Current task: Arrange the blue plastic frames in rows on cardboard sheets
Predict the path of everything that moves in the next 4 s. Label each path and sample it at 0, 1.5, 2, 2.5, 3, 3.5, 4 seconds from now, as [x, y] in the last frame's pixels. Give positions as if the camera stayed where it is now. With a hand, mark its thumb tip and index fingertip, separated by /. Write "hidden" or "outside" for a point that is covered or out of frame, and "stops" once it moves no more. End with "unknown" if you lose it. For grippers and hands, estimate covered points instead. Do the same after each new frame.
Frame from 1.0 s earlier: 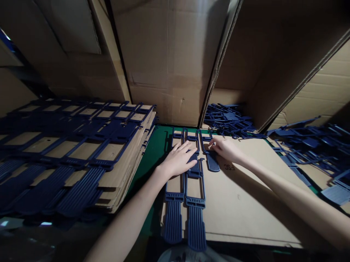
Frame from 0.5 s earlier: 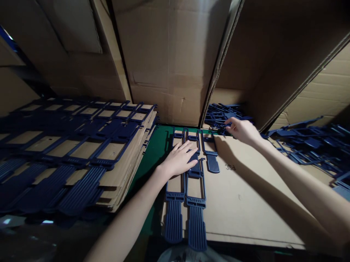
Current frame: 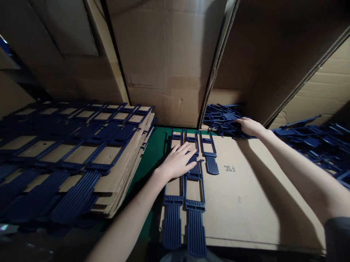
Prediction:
blue plastic frame with ribbed paddle: hidden [241, 187] [227, 200] stops
left hand: [196, 163]/[199, 150] [197, 163]/[198, 150] [196, 162]/[198, 150] [199, 162]/[205, 160] [200, 164]/[206, 164] [202, 169]/[205, 165] [202, 169]/[204, 165]
right hand: [241, 126]/[234, 122] [233, 150]/[233, 152] [219, 163]/[226, 170] [223, 169]/[226, 172] [217, 178]/[213, 175] [214, 178]/[208, 165] [222, 163]/[217, 158]

